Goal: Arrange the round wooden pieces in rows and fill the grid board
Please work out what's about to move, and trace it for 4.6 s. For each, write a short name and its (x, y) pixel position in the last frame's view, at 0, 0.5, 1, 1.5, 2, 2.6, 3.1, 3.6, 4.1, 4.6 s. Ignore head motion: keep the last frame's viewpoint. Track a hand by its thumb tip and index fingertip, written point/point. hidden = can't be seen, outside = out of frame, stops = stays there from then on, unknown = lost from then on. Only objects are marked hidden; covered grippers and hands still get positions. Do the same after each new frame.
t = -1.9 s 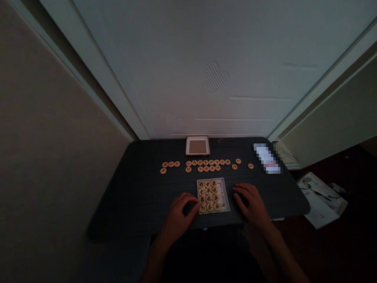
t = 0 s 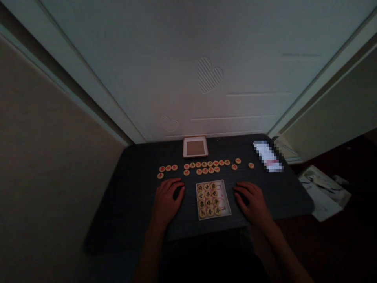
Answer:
left hand: (183, 189)/(184, 186) (183, 189)/(185, 186) (183, 189)/(184, 186) (183, 189)/(184, 186) (190, 179)/(192, 173) (193, 174)/(197, 166) (169, 177)/(170, 170) (165, 179)/(165, 173) (182, 179)/(184, 173) (194, 168)/(195, 165)

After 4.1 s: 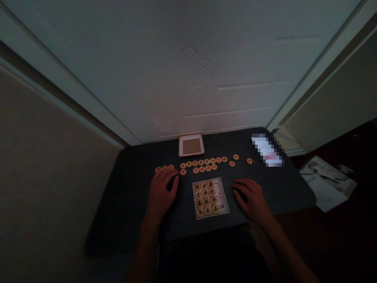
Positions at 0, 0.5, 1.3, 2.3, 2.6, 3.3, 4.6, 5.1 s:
round wooden chess piece: (189, 164) (189, 164) (188, 164) (207, 173) (213, 178) (217, 180) stops
left hand: (177, 179)/(179, 173) (190, 167)/(191, 164) (189, 166)/(188, 163) (209, 176)/(210, 171) (214, 180)/(215, 177) (218, 184)/(219, 180) (219, 187)/(219, 182) (215, 186)/(215, 182)

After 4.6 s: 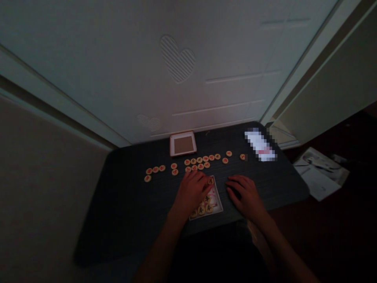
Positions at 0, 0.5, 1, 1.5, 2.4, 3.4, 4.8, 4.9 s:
round wooden chess piece: (200, 160) (200, 160) (200, 160) (200, 160) (200, 160) (202, 151) (212, 190) (212, 190)
left hand: (212, 186)/(212, 181) (207, 186)/(207, 181) (184, 196)/(185, 186) (184, 197)/(187, 188) stops
right hand: (230, 190)/(226, 184) (230, 190)/(226, 185) (226, 193)/(221, 184) (212, 198)/(207, 191) (211, 158)/(208, 155) (202, 152)/(203, 150) (213, 197)/(209, 192) (213, 198)/(209, 193)

